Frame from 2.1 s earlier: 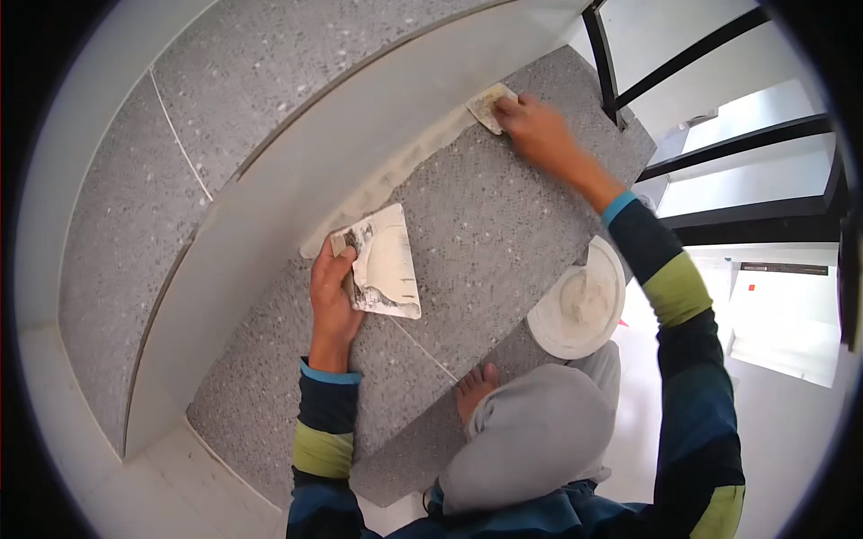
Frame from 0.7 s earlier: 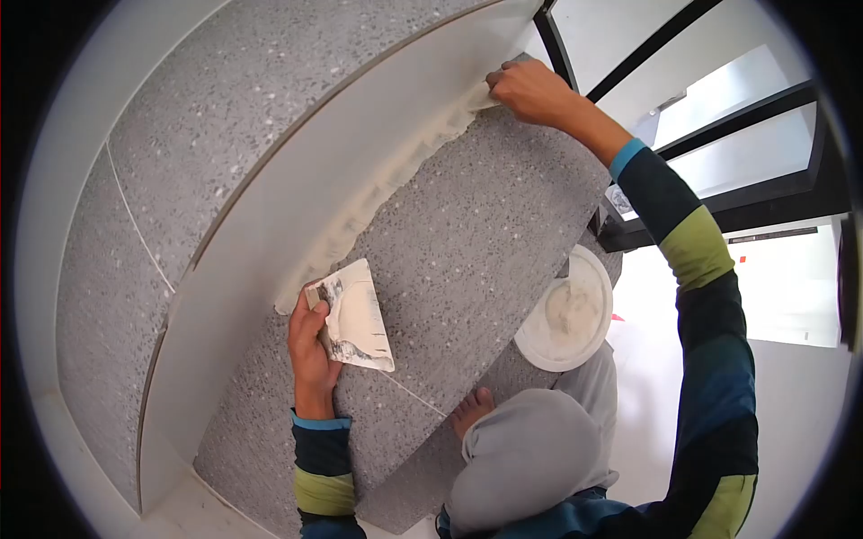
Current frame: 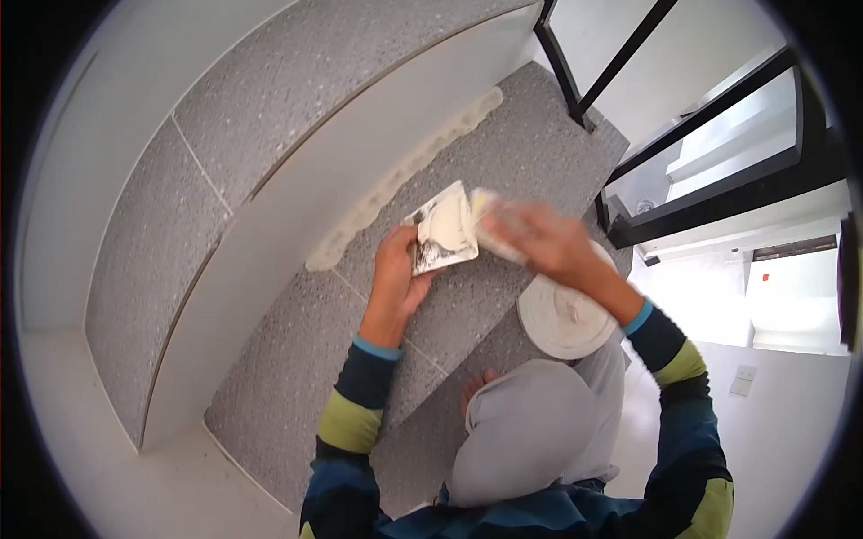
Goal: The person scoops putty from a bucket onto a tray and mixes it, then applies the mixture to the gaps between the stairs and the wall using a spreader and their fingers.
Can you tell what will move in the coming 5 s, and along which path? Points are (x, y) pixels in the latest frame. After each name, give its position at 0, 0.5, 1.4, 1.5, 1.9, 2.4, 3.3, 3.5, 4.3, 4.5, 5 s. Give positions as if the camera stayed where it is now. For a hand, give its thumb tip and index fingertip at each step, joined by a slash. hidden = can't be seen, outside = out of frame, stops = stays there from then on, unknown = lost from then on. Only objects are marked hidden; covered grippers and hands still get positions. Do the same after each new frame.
wide metal putty scraper: (442, 229) (432, 227) (419, 207) (431, 201) (528, 213) (505, 248) (409, 216) (410, 230) (411, 226) (408, 221) (367, 291)
yellow plastic spreader: (495, 225) (505, 214) (525, 144) (530, 199) (543, 258) (568, 245) (533, 162) (529, 95) (502, 97) (496, 113) (519, 96)
left hand: (411, 228)/(427, 217) (399, 216)/(407, 201) (382, 212)/(388, 196) (397, 210)/(403, 191) (497, 236)/(495, 201) (471, 259)/(497, 239) (377, 208)/(387, 192) (376, 217)/(383, 196) (375, 215)/(386, 197) (376, 211)/(386, 194) (334, 267)/(349, 245)
right hand: (522, 237)/(494, 224) (525, 211)/(502, 206) (536, 158)/(536, 145) (542, 210)/(534, 199) (556, 266)/(540, 250) (579, 261)/(557, 243) (556, 169)/(537, 156) (548, 106)/(535, 89) (516, 101)/(511, 97) (523, 112)/(511, 109) (532, 112)/(528, 97)

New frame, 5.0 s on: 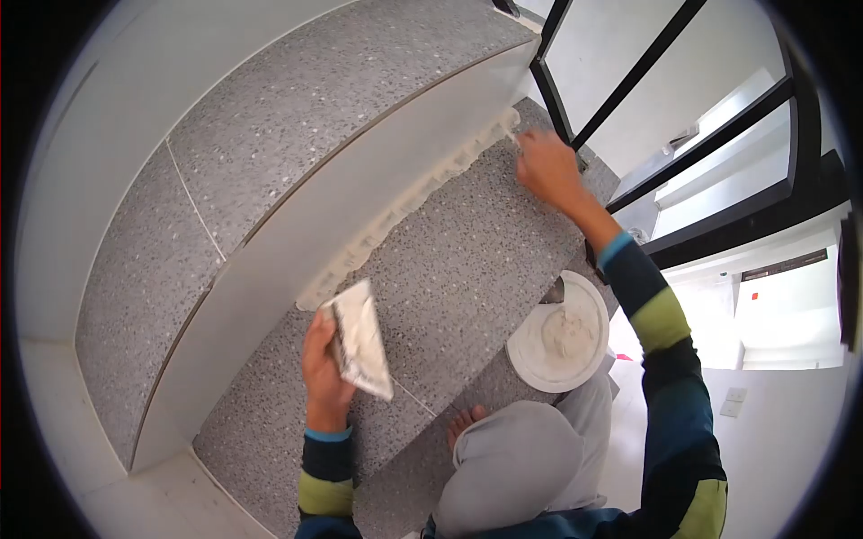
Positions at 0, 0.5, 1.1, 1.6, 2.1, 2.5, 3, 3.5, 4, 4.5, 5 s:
wide metal putty scraper: (359, 338) (239, 447) (240, 431) (239, 413) (262, 396) (388, 341) (466, 305) (562, 341) (582, 342) (540, 355) (534, 359)
yellow plastic spreader: (514, 137) (508, 115) (422, 179) (289, 306) (310, 363) (441, 347) (563, 352) (570, 345) (624, 365) (586, 385) (564, 350)
left hand: (326, 315)/(341, 291) (215, 425)/(222, 411) (216, 409)/(225, 405) (211, 404)/(215, 384) (241, 400)/(247, 374) (353, 343)/(372, 325) (436, 318)/(436, 290) (550, 350)/(554, 329) (566, 329)/(574, 327) (531, 350)/(531, 349) (524, 356)/(526, 361)
right hand: (526, 154)/(523, 139) (510, 115)/(516, 116) (434, 193)/(436, 187) (306, 326)/(310, 315) (331, 373)/(334, 363) (467, 357)/(442, 344) (568, 362)/(562, 343) (577, 354)/(569, 337) (623, 368)/(634, 351) (590, 390)/(590, 383) (561, 360)/(564, 357)

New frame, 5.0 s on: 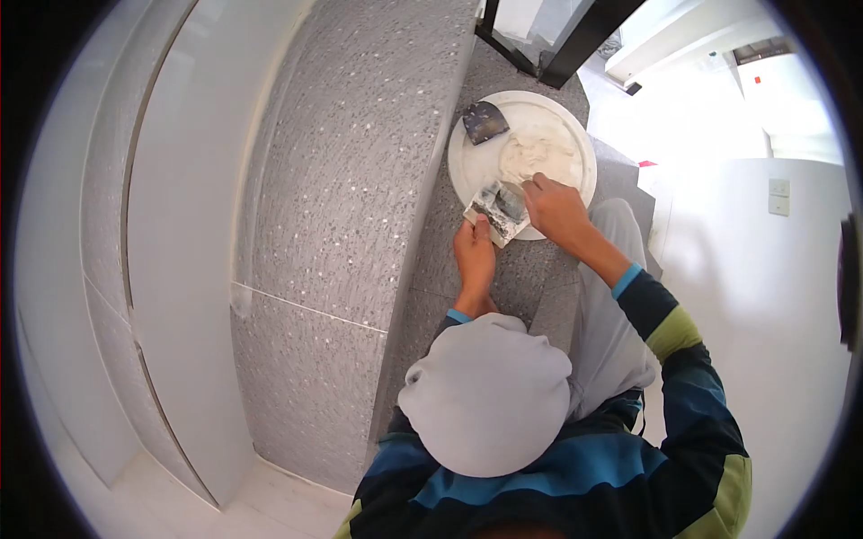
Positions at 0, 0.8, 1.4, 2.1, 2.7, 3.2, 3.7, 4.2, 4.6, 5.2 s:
wide metal putty scraper: (498, 212) (491, 212) (486, 207) (483, 203) (489, 211) (488, 176) (509, 185) (511, 193) (522, 190) (526, 206)
yellow plastic spreader: (529, 186) (503, 193) (525, 185) (500, 211) (564, 173) (545, 197) (557, 198) (576, 174) (566, 188) (565, 187)
left hand: (481, 214)/(491, 217) (489, 219)/(493, 221) (481, 218)/(489, 219) (486, 219)/(491, 219) (476, 217)/(480, 215) (489, 191)/(487, 185) (492, 193)/(488, 177) (492, 192)/(494, 181) (500, 186)/(499, 175) (521, 206)/(513, 187)
right hand: (530, 199)/(533, 195) (502, 230)/(504, 223) (529, 208)/(530, 199) (515, 230)/(517, 222) (564, 180)/(566, 179) (555, 194)/(546, 194) (566, 191)/(558, 200) (579, 191)/(577, 185) (575, 203)/(566, 173) (575, 193)/(564, 184)

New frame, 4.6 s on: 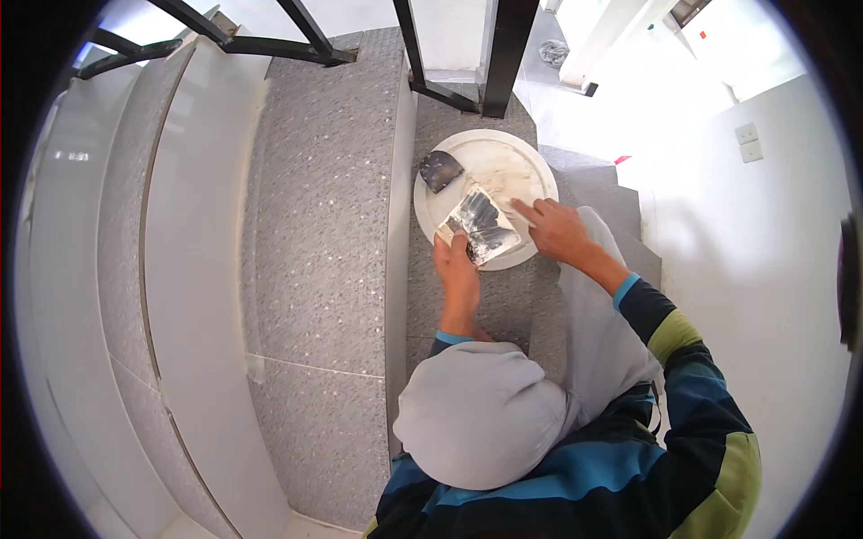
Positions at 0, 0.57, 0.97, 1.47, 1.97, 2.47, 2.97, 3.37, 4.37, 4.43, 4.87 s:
wide metal putty scraper: (479, 225) (480, 239) (460, 258) (452, 223) (470, 260) (466, 254) (471, 230) (480, 229) (463, 229) (464, 232) (451, 222)
yellow plastic spreader: (519, 212) (517, 211) (525, 195) (507, 199) (516, 205) (525, 204) (505, 215) (524, 217) (503, 213) stops
left hand: (457, 227)/(455, 216) (474, 241)/(465, 225) (439, 253)/(435, 238) (429, 223)/(433, 210) (450, 260)/(451, 248) (447, 257)/(446, 248) (450, 231)/(453, 219) (469, 241)/(463, 222) (445, 221)/(445, 206) (441, 223)/(441, 207) (427, 222)/(431, 208)
right hand: (532, 223)/(515, 198) (526, 214)/(516, 209) (522, 197)/(527, 194) (528, 210)/(496, 191) (531, 212)/(523, 206) (535, 221)/(537, 216) (525, 217)/(495, 206) (525, 211)/(508, 201) (527, 220)/(498, 220) (529, 217)/(503, 216) (523, 214)/(486, 205)

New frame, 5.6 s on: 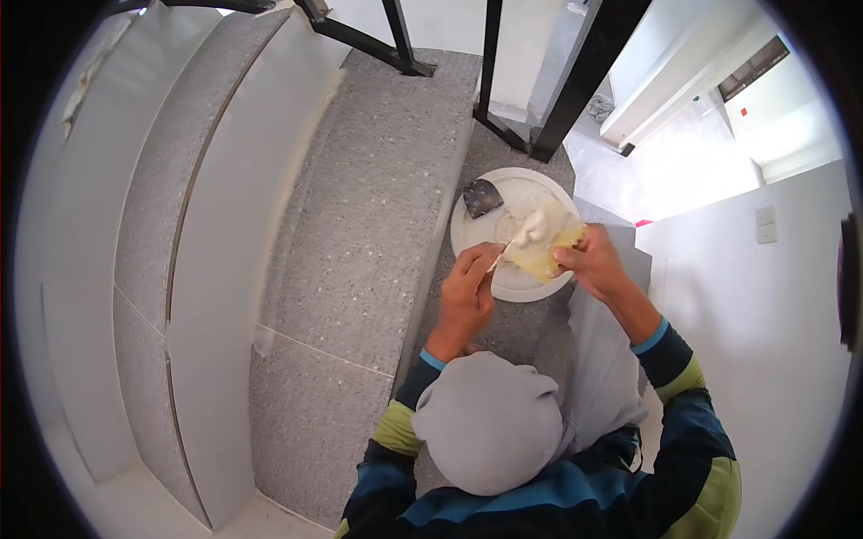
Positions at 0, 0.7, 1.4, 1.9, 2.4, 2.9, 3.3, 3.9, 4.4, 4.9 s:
wide metal putty scraper: (508, 247) (326, 335) (283, 384) (284, 384) (282, 387) (303, 356) (293, 358) stops
left hand: (496, 263)/(494, 242) (294, 334)/(302, 313) (258, 379)/(268, 366) (259, 378)/(267, 363) (260, 383)/(264, 364) (284, 356)/(291, 336) (273, 351)/(277, 339) stops
right hand: (555, 246)/(546, 230) (522, 188)/(527, 162) (332, 95)/(338, 78) (300, 177)/(300, 158) (329, 93)/(326, 77) (315, 341)/(241, 330) (326, 145)/(304, 138) (333, 106)/(311, 107) (337, 102)/(339, 94) (542, 137)/(545, 129)

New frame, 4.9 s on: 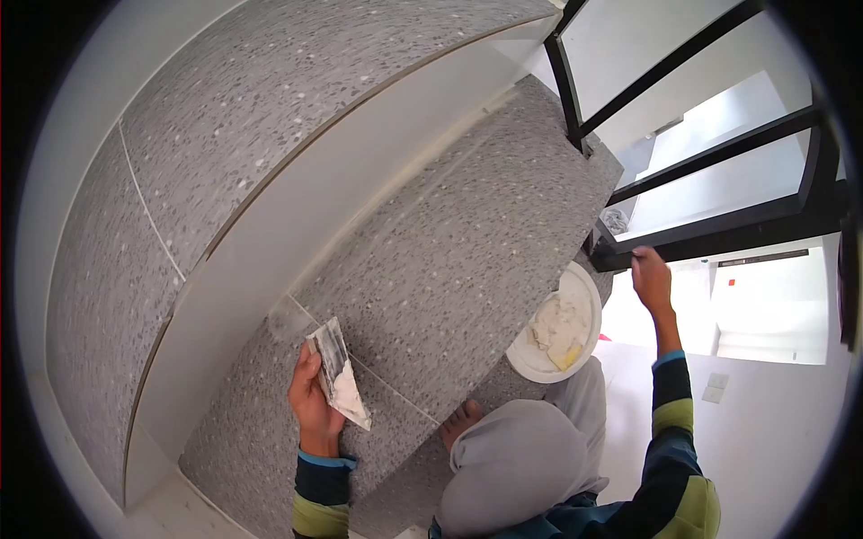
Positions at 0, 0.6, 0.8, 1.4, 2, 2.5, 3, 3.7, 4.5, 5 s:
wide metal putty scraper: (337, 373) (354, 372) (372, 390) (368, 429) (378, 396) (333, 382) (316, 395) (316, 388) (351, 370) (391, 357)
left hand: (309, 348)/(322, 333) (318, 353)/(337, 327) (335, 369)/(356, 345) (335, 403)/(365, 385) (346, 375)/(372, 354) (312, 363)/(330, 345) (291, 364)/(304, 349) (293, 365)/(305, 344) (322, 357)/(336, 333) (357, 338)/(374, 315)
right hand: (632, 267)/(637, 262) (603, 379)/(601, 380) (574, 323)/(573, 285) (312, 303)/(270, 321) (515, 210)/(460, 179) (498, 255)/(477, 205) (506, 96)/(521, 84) (347, 285)/(349, 252) (458, 363)/(417, 338) (474, 337)/(434, 320)

